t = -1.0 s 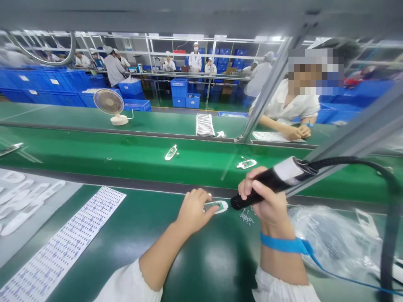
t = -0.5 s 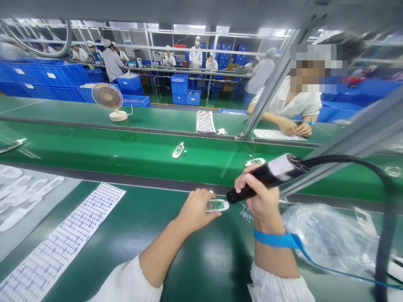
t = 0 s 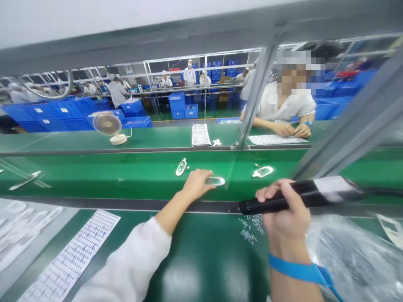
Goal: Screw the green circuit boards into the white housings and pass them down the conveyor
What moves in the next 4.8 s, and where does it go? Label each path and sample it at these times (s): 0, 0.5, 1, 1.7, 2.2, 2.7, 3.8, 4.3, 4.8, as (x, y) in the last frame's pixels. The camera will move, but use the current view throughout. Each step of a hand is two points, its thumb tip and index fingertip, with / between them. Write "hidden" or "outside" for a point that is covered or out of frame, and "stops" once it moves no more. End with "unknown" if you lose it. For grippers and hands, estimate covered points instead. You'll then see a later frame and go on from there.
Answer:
white housing with green circuit board: (213, 180) (227, 173) stops
black electric screwdriver: (300, 195) (299, 197) (286, 197) (216, 214) (225, 219) (222, 215) stops
left hand: (214, 188)/(213, 177) (203, 185)/(206, 185) (193, 211)/(196, 218) (217, 242)/(206, 262) (225, 251)/(213, 262) (227, 250)/(218, 260) (211, 239)/(215, 249) (212, 241)/(217, 246) (212, 244)/(217, 245)
right hand: (282, 183)/(280, 186) (281, 183)/(280, 185) (280, 182)/(273, 183) (205, 204)/(206, 206) (209, 207)/(212, 210) (209, 207)/(211, 215) (215, 202)/(208, 211) (214, 202)/(209, 207) (211, 205)/(208, 209)

